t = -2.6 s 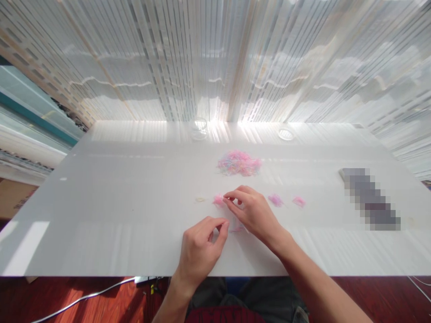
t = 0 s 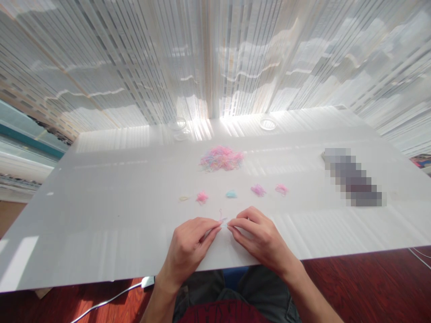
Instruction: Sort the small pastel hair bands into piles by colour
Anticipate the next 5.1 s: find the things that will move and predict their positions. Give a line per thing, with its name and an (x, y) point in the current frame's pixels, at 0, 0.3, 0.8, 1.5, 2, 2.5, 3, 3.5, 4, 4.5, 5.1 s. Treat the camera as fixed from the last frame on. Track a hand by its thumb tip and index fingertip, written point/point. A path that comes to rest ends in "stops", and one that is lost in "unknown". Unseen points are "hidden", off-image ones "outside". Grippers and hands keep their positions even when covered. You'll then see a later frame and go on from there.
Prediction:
light blue hair band: (226, 226) (225, 226) (226, 227) (235, 199) (233, 196) hidden hidden hidden hidden hidden hidden
right hand: (234, 226)/(228, 228) (233, 227)/(227, 224) (234, 228)/(228, 228) (239, 200)/(237, 201) (236, 197)/(236, 198) (236, 199)/(234, 195) (235, 201)/(230, 193) (237, 217)/(231, 216) (235, 223)/(231, 226) (230, 228)/(227, 225) (231, 227)/(229, 228)

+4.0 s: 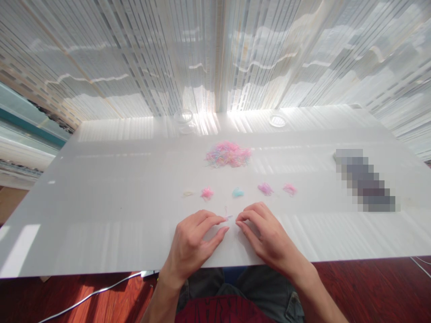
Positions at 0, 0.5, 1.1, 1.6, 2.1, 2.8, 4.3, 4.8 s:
light blue hair band: (234, 222) (231, 223) (232, 223) (231, 223) (230, 223) (230, 223) (240, 192) hidden
right hand: (242, 222)/(237, 225) (236, 227)/(233, 223) (238, 226)/(235, 226) (237, 227)/(235, 227) (236, 227)/(231, 223) (237, 227)/(232, 226) (243, 193)/(242, 193) (241, 199)/(237, 190)

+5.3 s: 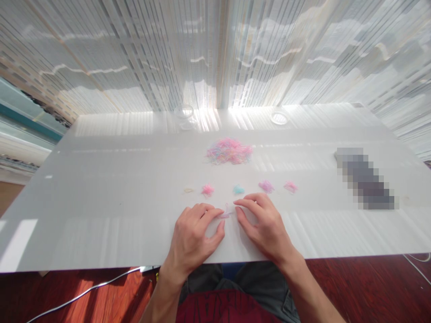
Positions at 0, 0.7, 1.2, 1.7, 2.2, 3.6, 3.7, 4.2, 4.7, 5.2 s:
light blue hair band: (229, 213) (229, 213) (230, 214) (229, 215) (228, 215) (240, 190) hidden hidden hidden hidden
right hand: (240, 208)/(234, 204) (235, 216)/(232, 216) (237, 214)/(233, 214) (235, 217)/(232, 215) (235, 217)/(232, 216) (245, 192)/(243, 190) (246, 193)/(243, 187) (247, 195)/(242, 187) (235, 215)/(232, 215) (238, 209)/(243, 218)

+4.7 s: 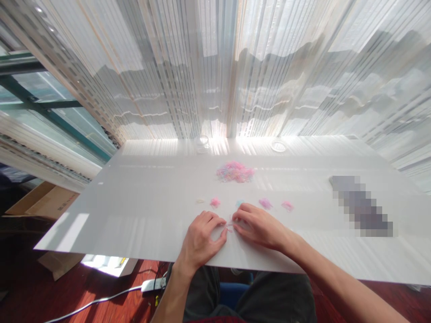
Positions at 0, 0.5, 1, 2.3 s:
lilac hair band: (230, 225) (230, 225) (231, 225) (235, 218)
left hand: (222, 228)/(226, 225) (226, 225)/(228, 223) (224, 224)/(227, 224) (228, 220)/(230, 218)
right hand: (237, 225)/(234, 224) (240, 220)/(244, 228) (237, 225)/(240, 230) (244, 213)/(242, 219)

